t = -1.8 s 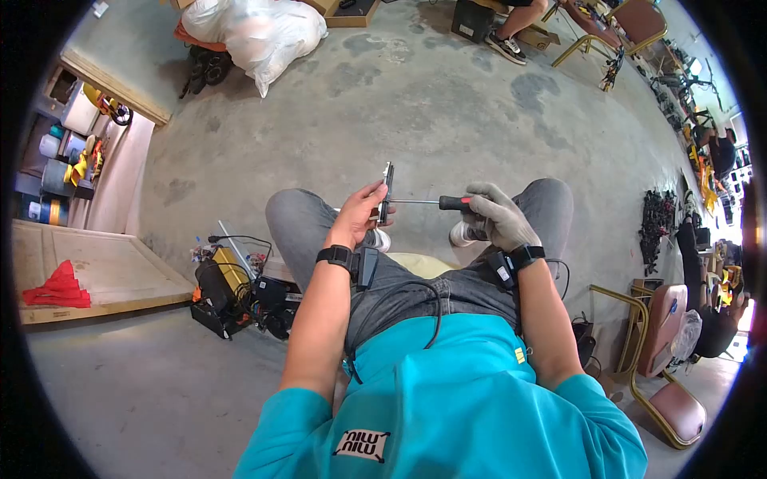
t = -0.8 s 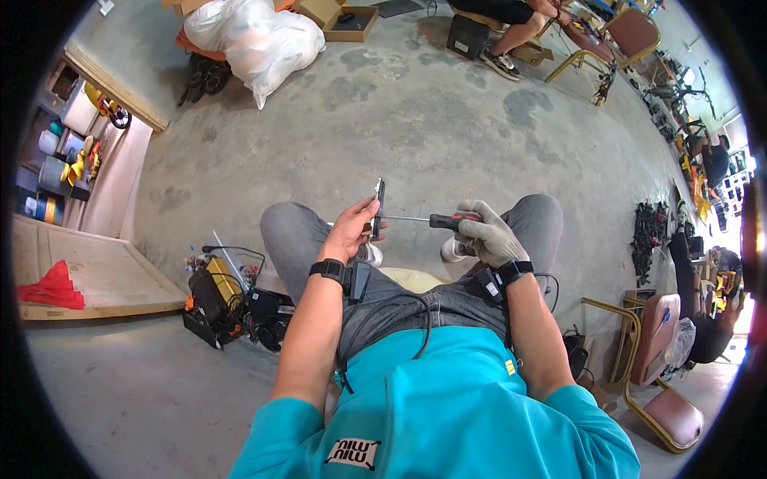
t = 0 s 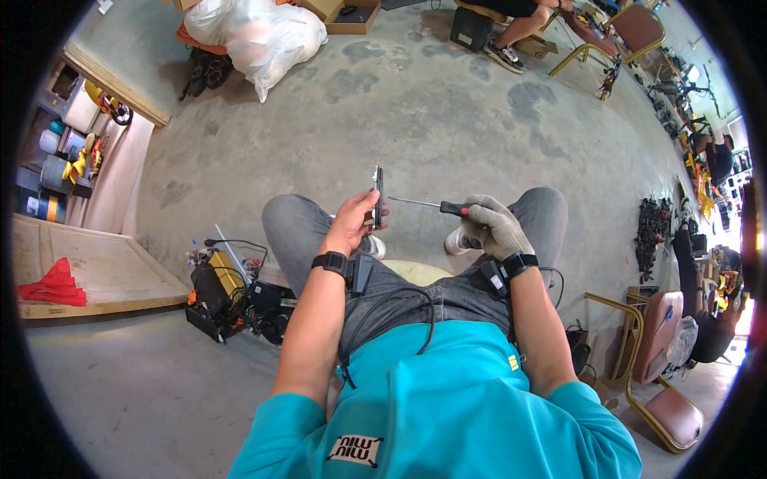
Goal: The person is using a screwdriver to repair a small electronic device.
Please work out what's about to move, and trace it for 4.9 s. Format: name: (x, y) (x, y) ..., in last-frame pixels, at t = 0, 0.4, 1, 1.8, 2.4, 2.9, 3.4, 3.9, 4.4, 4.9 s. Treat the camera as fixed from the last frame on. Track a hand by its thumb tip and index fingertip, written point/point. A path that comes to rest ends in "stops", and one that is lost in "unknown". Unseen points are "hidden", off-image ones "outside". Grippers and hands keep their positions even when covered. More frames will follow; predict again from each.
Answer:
black oblong electronic device: (378, 198) (370, 198) (371, 203) (372, 204) (382, 194) (408, 207) (434, 224) (436, 195) (406, 199) (381, 203)
black and red screwdriver: (447, 207) (449, 208) (448, 209) (449, 209) (469, 189) (491, 186) (469, 200) (477, 198) (461, 208) (458, 198)
left hand: (373, 191)/(378, 196) (372, 204)/(378, 191) (374, 212)/(386, 192) (375, 212)/(387, 199) (386, 198)/(396, 191) (399, 215)/(405, 195) (423, 230)/(435, 205) (411, 183)/(430, 180) (385, 170)/(415, 165) (362, 182)/(387, 181)
right hand: (471, 207)/(465, 201) (474, 206)/(466, 203) (471, 206)/(466, 204) (473, 206)/(466, 205) (490, 194)/(481, 199) (482, 195)/(476, 190) (458, 218)/(450, 210) (459, 212)/(450, 204) (445, 224)/(444, 222) (463, 218)/(467, 201)

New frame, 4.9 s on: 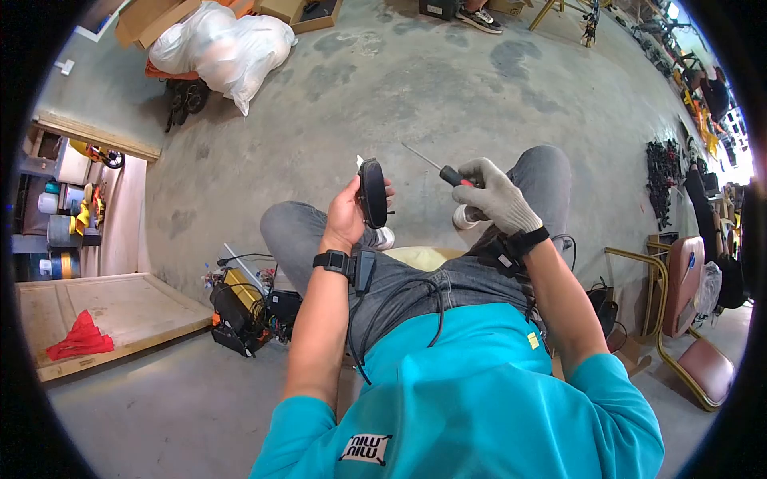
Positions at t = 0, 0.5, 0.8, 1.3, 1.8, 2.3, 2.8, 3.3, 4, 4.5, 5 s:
left hand: (349, 176)/(375, 169) (353, 175)/(371, 171) (364, 181)/(376, 170) (369, 183)/(376, 169) (375, 189)/(375, 165) stops
right hand: (457, 195)/(459, 175) (471, 174)/(464, 168) (472, 177)/(463, 170) (468, 176)/(462, 172) (471, 174)/(465, 183) (476, 169)/(471, 186) (471, 177)/(459, 182) (468, 178)/(459, 179) (472, 177)/(464, 176) (485, 158)/(473, 164) (475, 178)/(466, 175)

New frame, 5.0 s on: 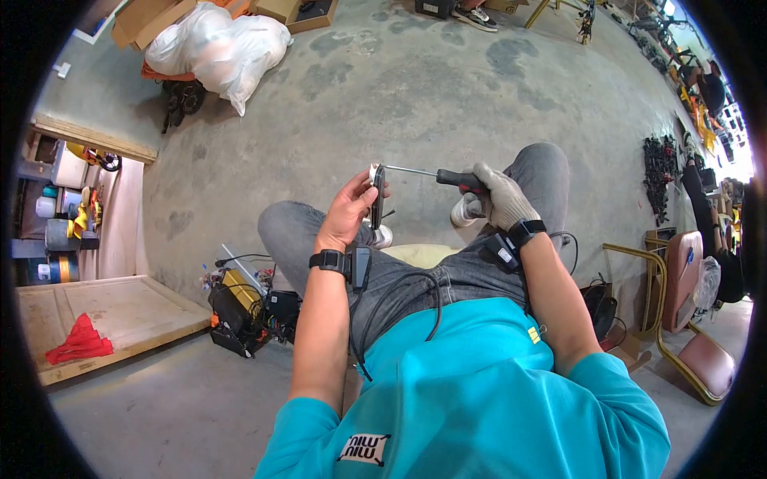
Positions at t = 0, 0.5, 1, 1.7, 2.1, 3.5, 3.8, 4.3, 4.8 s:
black oblong electronic device: (378, 196) (377, 198) (376, 198) (376, 197) (375, 197) (358, 196) (360, 196) (374, 189) (371, 183)
black and red screwdriver: (445, 176) (443, 175) (442, 176) (442, 174) (440, 175) (438, 186) (437, 187) (448, 173) (460, 161)
left hand: (374, 190)/(375, 168) (371, 188)/(375, 169) (371, 188)/(374, 169) (371, 188)/(372, 169) (369, 186)/(372, 170) (366, 186)/(361, 172) (369, 186)/(363, 174) (383, 185)/(381, 182) (364, 162)/(374, 169)
right hand: (473, 175)/(464, 172) (477, 163)/(467, 167) (476, 168)/(467, 167) (476, 163)/(467, 166) (472, 167)/(462, 170) (465, 172)/(457, 178) (464, 173)/(455, 177) (475, 166)/(466, 166) (486, 161)/(478, 159)

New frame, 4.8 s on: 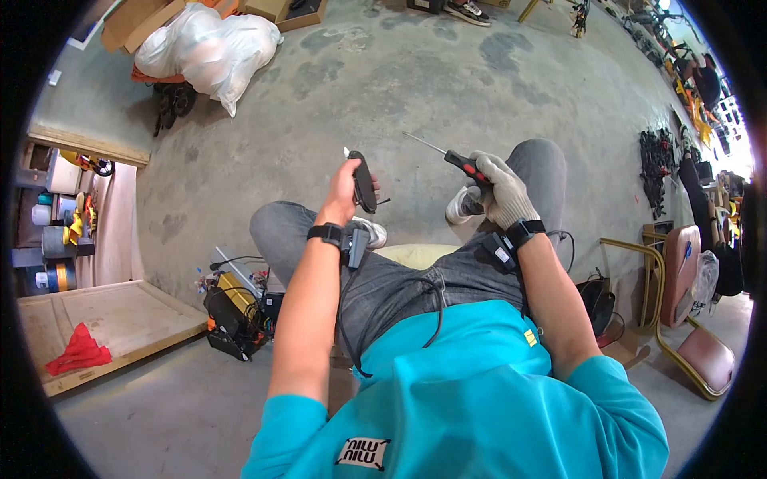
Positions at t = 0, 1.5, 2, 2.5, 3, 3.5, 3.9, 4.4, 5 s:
black oblong electronic device: (363, 182) (368, 194) (368, 193) (367, 198) stops
black and red screwdriver: (453, 158) (433, 177) stops
left hand: (355, 161)/(366, 167) (361, 180)/(370, 178) (362, 183)/(365, 172) (358, 181)/(366, 172) (356, 178)/(367, 176) (353, 177)/(365, 180) stops
right hand: (480, 157)/(472, 156) (464, 170)/(454, 169) (468, 161)/(459, 183) (464, 168)/(454, 173) (460, 175)/(449, 181) (465, 164)/(453, 166) (464, 166)/(453, 168) (462, 174)/(452, 176) (463, 170)/(451, 170)

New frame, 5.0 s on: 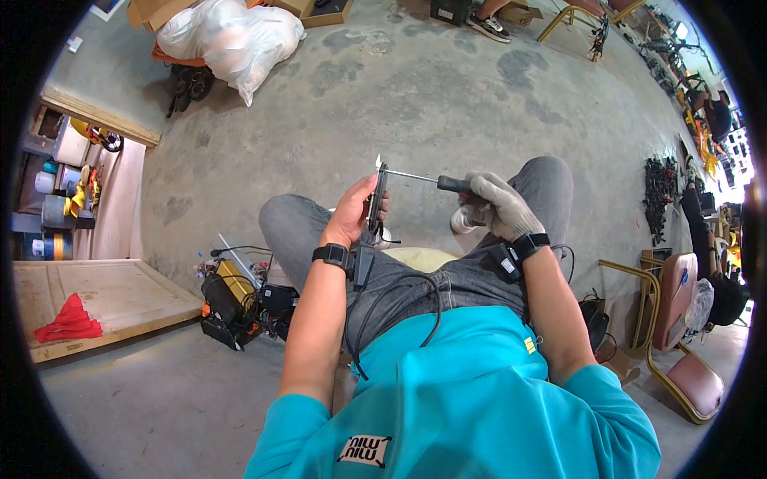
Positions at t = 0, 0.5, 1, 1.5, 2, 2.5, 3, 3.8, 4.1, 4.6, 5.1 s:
black oblong electronic device: (378, 198) (378, 198) (377, 196) (376, 195) (364, 190) (370, 193) (374, 195) (382, 189) (372, 190) (366, 189) (379, 185)
black and red screwdriver: (445, 183) (446, 186) (444, 182) (442, 187) (446, 184) (446, 186) (446, 187) (464, 170) stops
left hand: (371, 176)/(381, 185) (371, 176)/(381, 185) (369, 176)/(378, 183) (368, 175)/(377, 183) (364, 173)/(371, 177) (376, 185)/(382, 172) (380, 187)/(387, 175) (388, 177)/(396, 174) (374, 177)/(383, 175) (355, 176)/(365, 177) (366, 170)/(382, 172)
right hand: (477, 179)/(465, 179) (475, 183)/(464, 182) (475, 178)/(463, 179) (471, 182)/(460, 184) (476, 180)/(465, 180) (475, 182)/(465, 182) (475, 181)/(464, 182) (492, 173)/(483, 169) (489, 172)/(481, 169) (479, 178)/(473, 174) (483, 174)/(476, 170)

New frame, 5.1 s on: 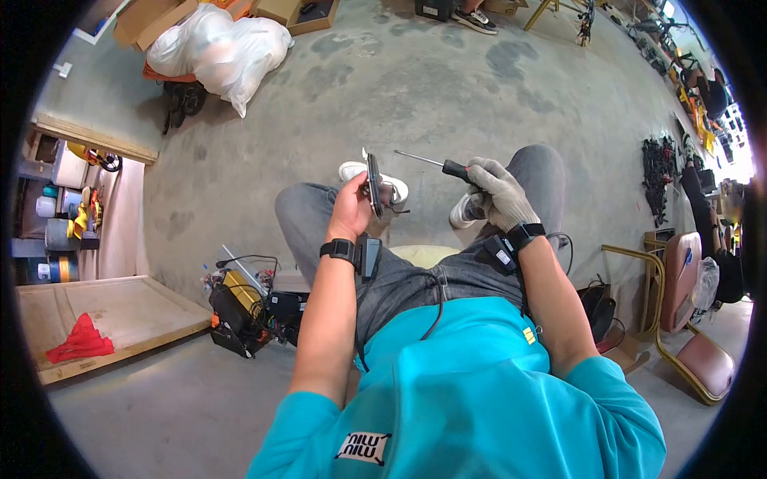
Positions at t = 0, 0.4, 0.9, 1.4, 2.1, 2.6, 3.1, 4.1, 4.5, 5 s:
black and red screwdriver: (451, 168) (444, 174) (439, 183) (439, 187) stops
right hand: (474, 168)/(468, 165) (468, 170)/(462, 167) (463, 182)/(455, 175) (462, 181)/(456, 181) (466, 174)/(458, 186) (466, 173)/(456, 177) (471, 177)/(462, 175) (466, 184)/(456, 183) (462, 185)/(455, 181) (465, 184)/(459, 177)

